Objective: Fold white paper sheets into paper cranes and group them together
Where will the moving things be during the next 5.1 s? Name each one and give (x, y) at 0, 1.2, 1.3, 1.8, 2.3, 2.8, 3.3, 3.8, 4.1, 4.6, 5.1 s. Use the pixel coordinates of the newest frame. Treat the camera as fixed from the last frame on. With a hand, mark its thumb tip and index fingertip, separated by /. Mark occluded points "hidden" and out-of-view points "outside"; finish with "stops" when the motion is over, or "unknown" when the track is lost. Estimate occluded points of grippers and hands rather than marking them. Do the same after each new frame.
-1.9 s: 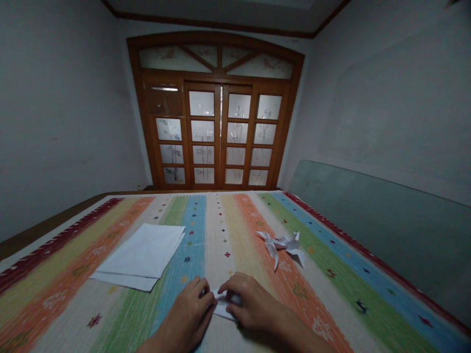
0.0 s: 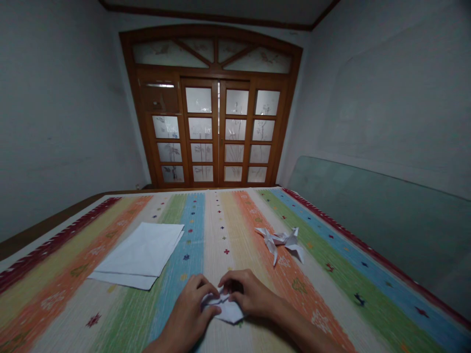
partly folded white paper crane: (227, 307) (226, 302) (225, 303) (225, 302) (224, 298) (222, 291) (221, 285) (221, 289) (221, 293) (220, 293) (219, 288)
left hand: (213, 307)/(219, 302) (212, 307)/(218, 304) (212, 308)/(217, 304) (213, 307)/(218, 305) (215, 307)/(220, 309) (205, 295)/(217, 299) (211, 296)/(217, 301) (205, 304)/(216, 308) (215, 307)/(219, 311) (214, 309)/(218, 309) (214, 299)/(220, 303)
right hand: (232, 302)/(217, 292) (226, 313)/(226, 291) (228, 313)/(226, 292) (231, 312)/(220, 284) (234, 302)/(219, 280) (226, 298)/(216, 290) (231, 289)/(226, 292) (233, 299)/(226, 300) (227, 314)/(228, 307) (227, 318)/(225, 307) (226, 299)/(223, 301)

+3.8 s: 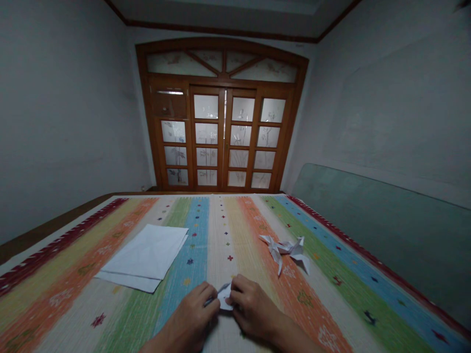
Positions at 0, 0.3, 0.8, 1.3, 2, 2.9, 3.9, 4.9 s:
left hand: (208, 311)/(219, 316) (218, 315)/(222, 319) (217, 317)/(221, 317) (217, 306)/(223, 311) (210, 307)/(224, 299) (211, 301)/(220, 296) (209, 305)/(216, 312) (216, 307)/(220, 299)
right hand: (236, 308)/(229, 309) (230, 324)/(231, 316) (230, 327)/(228, 316) (230, 308)/(226, 309) (232, 304)/(223, 288) (231, 303)/(224, 298) (235, 306)/(229, 307) (232, 312)/(228, 305)

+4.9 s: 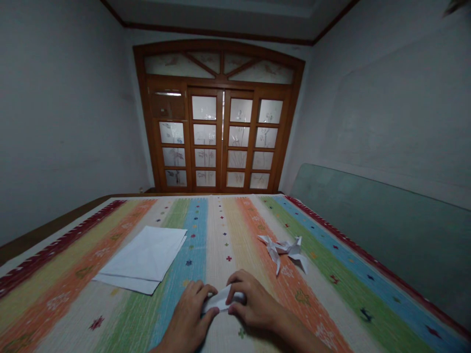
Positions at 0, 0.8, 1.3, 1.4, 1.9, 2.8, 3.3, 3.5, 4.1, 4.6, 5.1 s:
partly folded white paper crane: (220, 299) (222, 301) (224, 306) (224, 307) (225, 311) (224, 310) (223, 313) (224, 314) (222, 306) stops
left hand: (215, 307)/(218, 299) (204, 307)/(218, 305) (220, 318)/(222, 320) (218, 314)/(222, 319) (215, 308)/(221, 314) (213, 311)/(225, 307) (212, 319)/(228, 311) (217, 324)/(229, 315) (218, 312)/(223, 317) (211, 308)/(212, 283) (217, 300)/(214, 288)
right hand: (231, 312)/(227, 306) (235, 301)/(227, 304) (230, 321)/(227, 316) (229, 318)/(227, 316) (231, 306)/(224, 298) (233, 312)/(222, 300) (229, 325)/(230, 326) (229, 326)/(228, 324) (235, 306)/(223, 313) (230, 308)/(224, 292) (225, 305)/(225, 281)

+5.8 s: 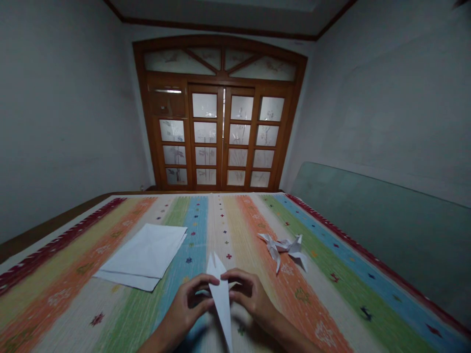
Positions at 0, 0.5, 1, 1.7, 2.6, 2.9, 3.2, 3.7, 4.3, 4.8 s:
partly folded white paper crane: (221, 296) (218, 298) (219, 297) (221, 288) (219, 284) (219, 286) (220, 287) (222, 292) stops
left hand: (217, 299)/(218, 286) (217, 287)/(220, 291) (218, 293)/(216, 285) (219, 287)/(216, 287) (217, 294)/(210, 282) (216, 289)/(209, 276) (215, 289)/(211, 277) (219, 296)/(215, 283) (221, 303)/(218, 287) (221, 300)/(216, 287)
right hand: (226, 296)/(222, 280) (222, 291)/(221, 288) (219, 290)/(227, 279) (221, 287)/(222, 294) (219, 294)/(222, 283) (228, 284)/(227, 262) (231, 283)/(227, 268) (229, 290)/(228, 281) (233, 291)/(230, 294) (235, 296)/(226, 291)

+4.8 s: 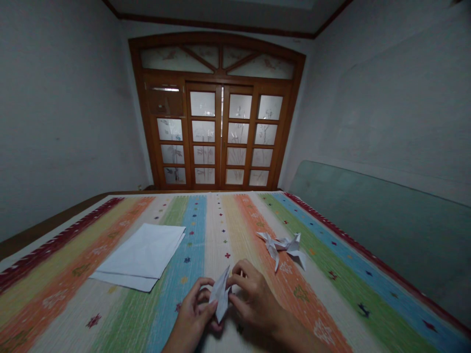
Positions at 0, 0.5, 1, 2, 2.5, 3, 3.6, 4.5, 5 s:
left hand: (219, 299)/(214, 286) (218, 299)/(213, 284) (220, 296)/(210, 281) (221, 297)/(216, 299) (214, 292)/(212, 279) (210, 292)/(212, 273) (217, 293)/(209, 275) (224, 302)/(221, 286) (223, 299)/(219, 286)
right hand: (233, 295)/(224, 290) (230, 293)/(225, 297) (222, 288)/(220, 294) (224, 292)/(220, 289) (222, 299)/(221, 287) (221, 301)/(219, 290) (224, 293)/(219, 286) (227, 285)/(226, 293) (222, 288)/(222, 287)

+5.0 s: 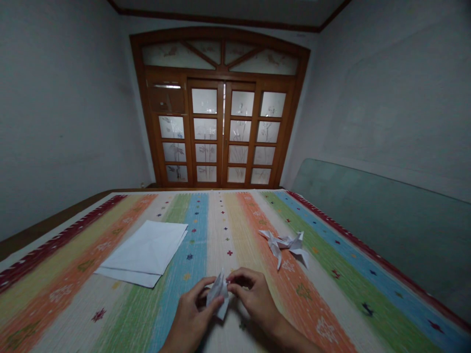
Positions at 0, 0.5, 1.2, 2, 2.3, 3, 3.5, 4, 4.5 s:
partly folded white paper crane: (219, 293) (220, 297) (221, 298) (222, 315) (222, 315) (221, 313) (220, 314) (223, 296) (222, 298)
left hand: (226, 296)/(222, 283) (225, 302)/(227, 292) (224, 296)/(218, 287) (215, 291)/(217, 297) (216, 292)/(216, 302) (216, 289)/(216, 298) (216, 289)/(216, 291) (227, 304)/(217, 272) (228, 305)/(220, 278)
right hand: (225, 285)/(225, 284) (225, 287)/(226, 289) (218, 301)/(220, 297) (221, 309)/(222, 304) (221, 308)/(222, 302) (217, 305)/(221, 304) (216, 309)/(218, 293) (224, 294)/(225, 274) (227, 290)/(223, 281)

